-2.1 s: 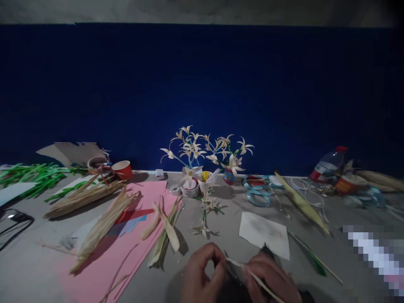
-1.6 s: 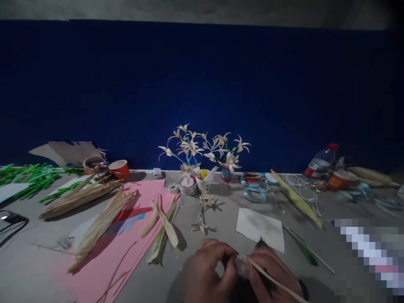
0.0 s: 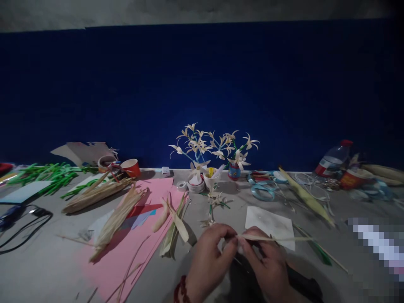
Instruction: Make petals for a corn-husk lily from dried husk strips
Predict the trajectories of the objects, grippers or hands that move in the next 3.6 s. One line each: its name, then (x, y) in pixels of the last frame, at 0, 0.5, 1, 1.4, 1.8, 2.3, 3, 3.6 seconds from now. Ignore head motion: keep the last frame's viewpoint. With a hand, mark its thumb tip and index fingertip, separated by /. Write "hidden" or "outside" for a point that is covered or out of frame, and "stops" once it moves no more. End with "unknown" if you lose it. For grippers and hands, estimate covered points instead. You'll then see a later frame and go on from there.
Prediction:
pale corn husk strip: (270, 239) (276, 228) (263, 233) (274, 243) (262, 231) (259, 229) (245, 226) (276, 225)
left hand: (232, 239)/(237, 239) (222, 232)/(226, 234) (228, 234)/(232, 242) (222, 238)/(225, 248) (222, 237)/(224, 247) (218, 241)/(219, 253) (226, 239)/(226, 251) (215, 236)/(215, 245)
right hand: (242, 238)/(239, 246) (250, 228)/(249, 234) (236, 231)/(235, 238) (248, 228)/(247, 232) (240, 234)/(237, 236) (253, 225)/(250, 229) (236, 230)/(234, 238) (261, 224)/(257, 233)

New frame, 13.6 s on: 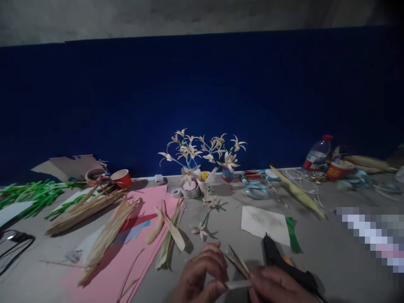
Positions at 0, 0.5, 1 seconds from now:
pale corn husk strip: (239, 284) (251, 270) (233, 249)
narrow corn husk offcut: hidden (275, 241) (320, 231)
left hand: (226, 287)/(228, 289) (217, 278)/(219, 280) (222, 262)/(223, 264)

